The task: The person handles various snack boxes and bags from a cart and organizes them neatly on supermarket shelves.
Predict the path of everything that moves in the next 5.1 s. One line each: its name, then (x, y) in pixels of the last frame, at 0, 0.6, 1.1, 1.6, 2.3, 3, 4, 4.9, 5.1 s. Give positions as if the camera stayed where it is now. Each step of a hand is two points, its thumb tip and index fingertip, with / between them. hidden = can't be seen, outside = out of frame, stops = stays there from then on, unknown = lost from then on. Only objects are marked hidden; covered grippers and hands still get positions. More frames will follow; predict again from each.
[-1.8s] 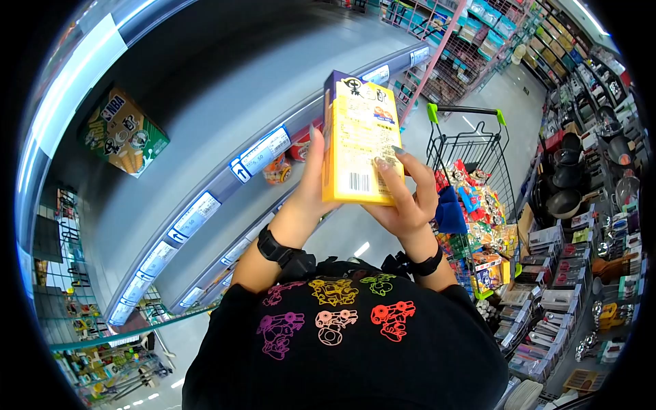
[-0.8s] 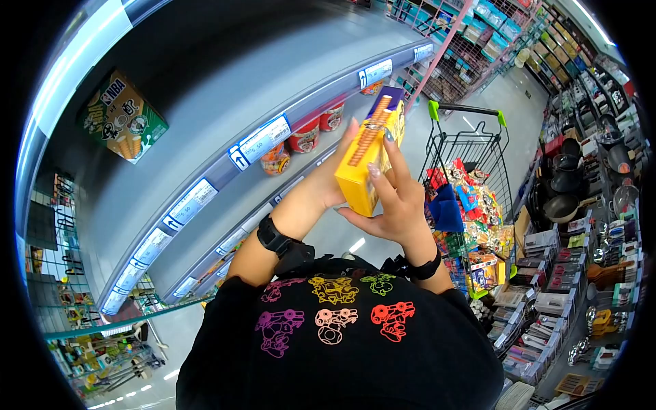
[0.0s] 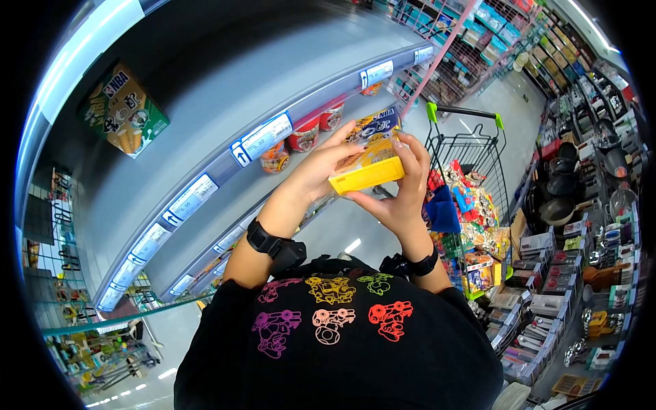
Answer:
yellow and purple NBA wafer box: (369, 153) (353, 143) (248, 112) (217, 130) (252, 122) (292, 119) (110, 206) (66, 203) (66, 201)
left hand: (358, 145)/(356, 124) (336, 161)/(339, 109) (252, 186)/(190, 114) (239, 181)/(168, 136) (244, 160)/(210, 121) (267, 195)/(240, 135) (119, 257)/(92, 241) (87, 221)/(68, 211) (87, 219)/(70, 208)
right hand: (352, 191)/(396, 142) (346, 194)/(385, 159) (314, 169)/(294, 120) (281, 168)/(265, 106) (301, 143)/(287, 92) (299, 170)/(319, 110) (149, 219)/(123, 197) (79, 186)/(83, 171) (79, 185)/(84, 174)

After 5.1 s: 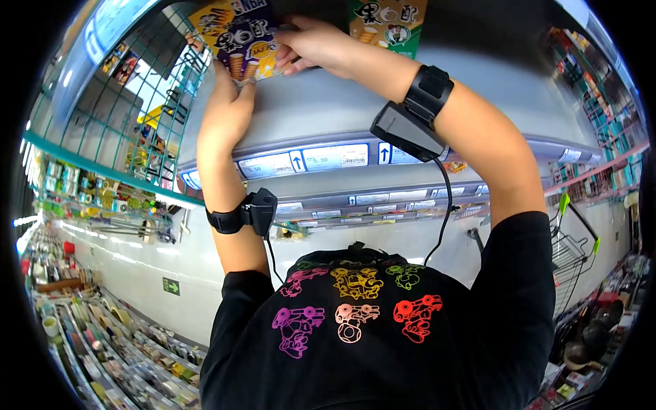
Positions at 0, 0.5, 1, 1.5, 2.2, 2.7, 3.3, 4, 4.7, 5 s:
yellow and purple NBA wafer box: (241, 39) (250, 27) (273, 27) stops
green and tan NBA wafer box: hidden hidden hidden (551, 338) (528, 328) (536, 329) (548, 347) (586, 249) (623, 230) (626, 234)
left hand: (248, 78)/(228, 54) (241, 77)/(197, 60) (542, 205)/(553, 173) (549, 299)/(554, 295) (515, 322)/(514, 320) (515, 326)/(512, 313) (535, 342)/(540, 331) (558, 244)/(563, 220) (582, 237)/(590, 186) (580, 228)/(596, 208)
right hand: (271, 37)/(276, 33) (261, 40)/(287, 62) (501, 262)/(500, 243) (522, 313)/(523, 308) (510, 334)/(505, 336) (525, 329)/(512, 335) (535, 348)/(530, 343) (564, 247)/(558, 237) (595, 197)/(572, 185) (599, 203)/(573, 189)

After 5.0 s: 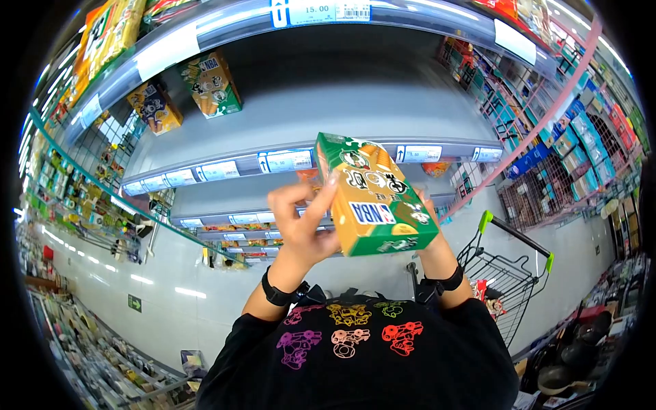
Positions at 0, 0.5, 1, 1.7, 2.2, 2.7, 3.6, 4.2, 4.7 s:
green and tan NBA wafer box: (375, 195) (383, 157) (364, 166) (380, 159) (345, 136) (363, 141) (355, 143) (352, 147) (351, 151)
left hand: (353, 215)/(331, 180) (355, 204)/(340, 161) (336, 201)/(332, 145) (345, 225)/(364, 156) (298, 133)/(363, 126) (311, 140)/(375, 132) (304, 147)/(367, 134) (308, 151)/(367, 137) (305, 154)/(364, 140)
right hand: (419, 187)/(380, 181) (422, 192)/(400, 182) (400, 165)/(398, 164) (416, 170)/(414, 136) (370, 206)/(373, 144) (383, 170)/(396, 133) (378, 169)/(389, 134) (375, 175)/(388, 141) (376, 176)/(386, 145)

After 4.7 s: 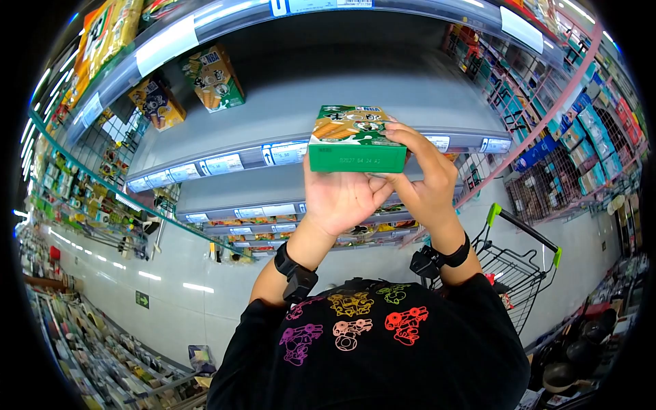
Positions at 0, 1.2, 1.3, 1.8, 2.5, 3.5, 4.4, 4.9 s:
green and tan NBA wafer box: (356, 138) (216, 100) (199, 99) (197, 97) (207, 92) (210, 82) (218, 79) (217, 79)
left hand: (309, 144)/(370, 129) (206, 130)/(201, 114) (189, 122)/(184, 108) (180, 104)/(170, 104) (175, 97)/(190, 102) (191, 86)/(200, 83) (198, 91)/(208, 91) (190, 90)/(193, 93)
right hand: (382, 166)/(393, 133) (252, 127)/(251, 99) (235, 116)/(235, 92) (222, 106)/(228, 92) (220, 102)/(240, 63) (232, 102)/(240, 84) (237, 97)/(244, 73) (236, 58)/(243, 73)

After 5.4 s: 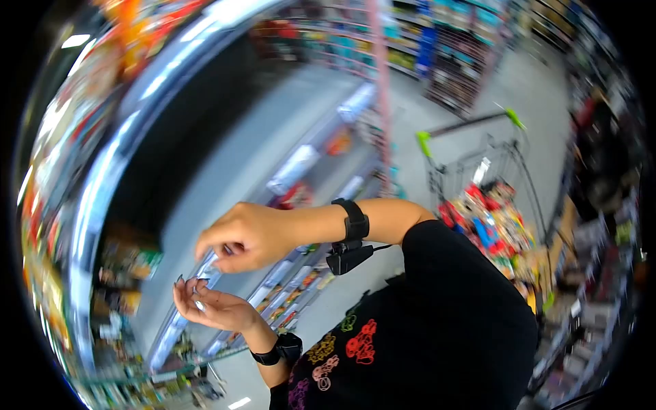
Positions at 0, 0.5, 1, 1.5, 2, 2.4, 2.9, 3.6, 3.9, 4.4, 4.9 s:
blue and yellow snack bag: (493, 230) (493, 230) (498, 228) (492, 227) (500, 223) (472, 231) (383, 285) (401, 264) (393, 277) (397, 284) (390, 283)
left hand: (197, 303)/(174, 287) (454, 206)/(460, 192) (491, 238)/(488, 220) (483, 224)/(474, 216) (493, 234)/(501, 212) (452, 238)/(468, 222) (352, 284)/(367, 279) (350, 306)/(356, 264) (340, 315)/(351, 273) (340, 329)/(354, 285) (337, 326)/(349, 286)
right hand: (220, 265)/(205, 255) (482, 232)/(483, 228) (506, 272)/(502, 267) (489, 240)/(485, 245) (511, 221)/(507, 225) (488, 234)/(482, 241) (383, 303)/(391, 273) (392, 308)/(384, 289) (383, 326)/(383, 297) (385, 335)/(391, 306) (375, 327)/(383, 302)

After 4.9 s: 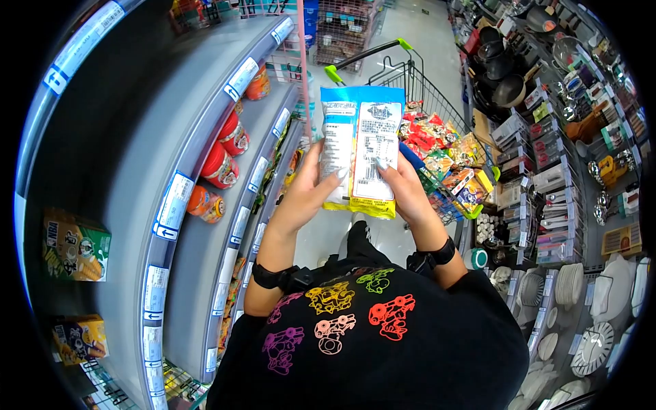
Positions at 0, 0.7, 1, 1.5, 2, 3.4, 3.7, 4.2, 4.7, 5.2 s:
blue and yellow snack bag: (361, 152) (329, 173) (310, 195) (271, 232) (239, 269) (186, 332) hidden hidden hidden hidden
left hand: (343, 173)/(333, 137) (308, 167)/(334, 166) (305, 190)/(341, 195) (259, 232)/(283, 222) (237, 279)/(245, 266) (188, 339)/(189, 350) (195, 361)/(195, 365) (190, 312)/(185, 312) (311, 183)/(306, 171) (413, 176)/(412, 170)
right hand: (377, 167)/(369, 144) (353, 176)/(348, 164) (341, 183)/(330, 185) (272, 218)/(269, 220) (230, 256)/(229, 259) (176, 316)/(181, 311) (174, 333)/(177, 329) (197, 299)/(187, 301) (367, 191)/(361, 187) (436, 178)/(435, 176)

